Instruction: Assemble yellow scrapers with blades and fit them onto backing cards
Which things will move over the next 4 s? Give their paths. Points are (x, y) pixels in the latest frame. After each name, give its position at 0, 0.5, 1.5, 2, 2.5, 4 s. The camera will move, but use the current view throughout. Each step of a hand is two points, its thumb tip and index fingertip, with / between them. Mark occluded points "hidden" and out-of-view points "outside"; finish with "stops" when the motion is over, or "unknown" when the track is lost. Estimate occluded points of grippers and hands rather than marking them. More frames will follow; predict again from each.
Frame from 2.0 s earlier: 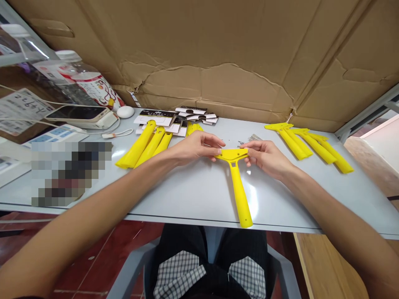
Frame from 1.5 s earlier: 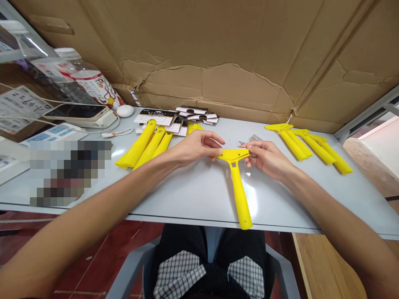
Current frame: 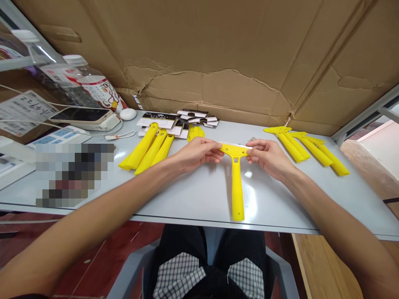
yellow scraper with blade: (237, 178) (237, 177) (237, 178) (233, 175) (232, 172) (240, 188)
left hand: (224, 145)/(225, 151) (225, 145)/(226, 142) (225, 147)/(226, 152) (221, 145)/(221, 150) (218, 143)/(220, 149) (229, 155)/(229, 162)
right hand: (244, 152)/(246, 147) (244, 152)/(247, 147) (244, 152)/(245, 147) (259, 159)/(261, 159) (270, 159)/(267, 157) (239, 157)/(235, 161)

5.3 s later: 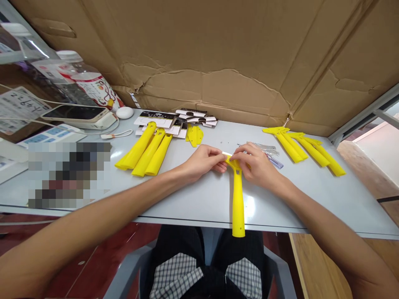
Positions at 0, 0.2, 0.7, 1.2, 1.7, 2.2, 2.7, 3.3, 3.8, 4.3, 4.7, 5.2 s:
yellow scraper with blade: (238, 189) (238, 190) (238, 189) (235, 180) (236, 180) (234, 179) (233, 177) (236, 188) (236, 182) (232, 176) stops
left hand: (228, 157)/(228, 163) (227, 156)/(229, 163) (228, 156)/(228, 163) (224, 149)/(225, 155) (224, 147)/(226, 152) (224, 148)/(227, 154) (223, 147)/(225, 152) (229, 153)/(230, 160) (227, 150)/(229, 156) (222, 146)/(224, 151) (221, 143)/(223, 149) (225, 144)/(227, 150)
right hand: (240, 160)/(230, 162) (241, 160)/(230, 163) (240, 160)/(231, 163) (249, 147)/(246, 148) (241, 156)/(242, 156) (249, 147)/(248, 151) (257, 164)/(253, 166) (247, 154)/(243, 156) (240, 153)/(240, 155) (246, 152)/(247, 154) (252, 156)/(246, 159) (243, 151)/(243, 155)

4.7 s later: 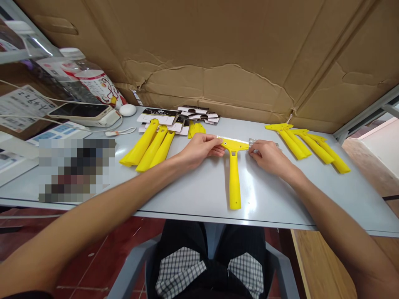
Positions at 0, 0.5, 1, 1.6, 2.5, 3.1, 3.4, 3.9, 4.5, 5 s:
yellow scraper with blade: (234, 170) (235, 172) (233, 167) (227, 156) (217, 158) (214, 154) (213, 157) (214, 157) (214, 159) (216, 162)
left hand: (223, 140)/(225, 146) (227, 141)/(229, 146) (243, 166)/(228, 136) (233, 160)/(234, 139) (234, 158)/(236, 151) (228, 153)/(222, 151) (227, 155)/(220, 152) (227, 156)/(222, 153) (228, 159)/(222, 157) (230, 162)/(224, 161)
right hand: (255, 152)/(248, 155) (245, 148)/(246, 151) (245, 146)/(247, 148) (240, 151)/(247, 152) (253, 140)/(256, 147) (256, 147)/(254, 148) (255, 149)/(251, 150) (249, 154)/(248, 156) (250, 145)/(247, 148) (243, 150)/(242, 151)

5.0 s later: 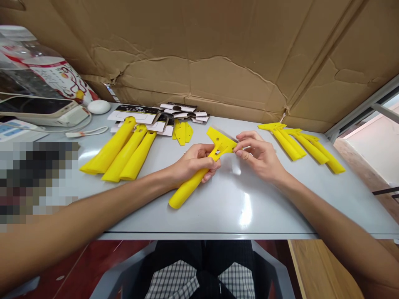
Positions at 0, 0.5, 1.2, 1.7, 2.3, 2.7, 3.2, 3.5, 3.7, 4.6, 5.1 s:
small screwdriver with clear purple handle: hidden hidden hidden hidden hidden (261, 151) (256, 141) (251, 148) (251, 148) (252, 145) (248, 146)
small metal screw: (234, 150) (235, 150) (234, 150) (234, 151) (228, 142) (227, 140) (227, 140) (227, 140) (227, 139) (227, 142) (226, 143)
left hand: (220, 166)/(213, 165) (222, 167)/(219, 165) (221, 167)/(216, 165) (224, 167)/(221, 165) (218, 158)/(213, 155) (218, 155)/(209, 154) (217, 156)/(209, 156) (217, 155)/(209, 157) (217, 155)/(209, 156) (218, 158)/(214, 156) (220, 159)/(215, 157)
right hand: (235, 152)/(234, 153) (235, 150)/(234, 151) (238, 150)/(236, 152) (238, 151)/(238, 156) (248, 142)/(247, 147) (259, 155)/(266, 155) (260, 145)/(254, 143) (256, 153)/(248, 151) (256, 153)/(249, 151) (257, 148)/(247, 145) (251, 150)/(248, 153)

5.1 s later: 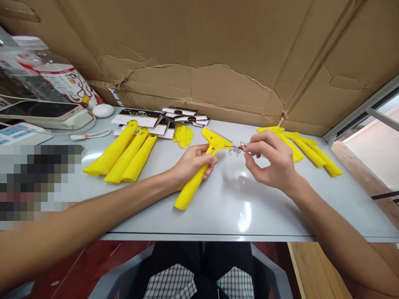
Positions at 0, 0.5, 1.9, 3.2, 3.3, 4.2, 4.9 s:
right hand: (249, 153)/(245, 156) (245, 154)/(245, 158) (251, 151)/(251, 153) (247, 146)/(252, 151) (248, 148)/(248, 151) (252, 152)/(244, 153) (253, 152)/(249, 157)

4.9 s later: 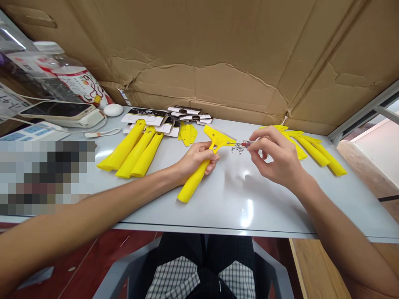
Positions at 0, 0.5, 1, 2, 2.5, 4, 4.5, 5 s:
small screwdriver with clear purple handle: (248, 145) (248, 143) (250, 144) (257, 146) (248, 144) (251, 151) (251, 150) (248, 148)
right hand: (254, 150)/(251, 155) (254, 145)/(251, 153) (253, 143)/(256, 150) (255, 148)/(241, 149) (250, 151)/(237, 148) (254, 155)/(245, 156) (249, 147)/(252, 151) (253, 149)/(247, 156)

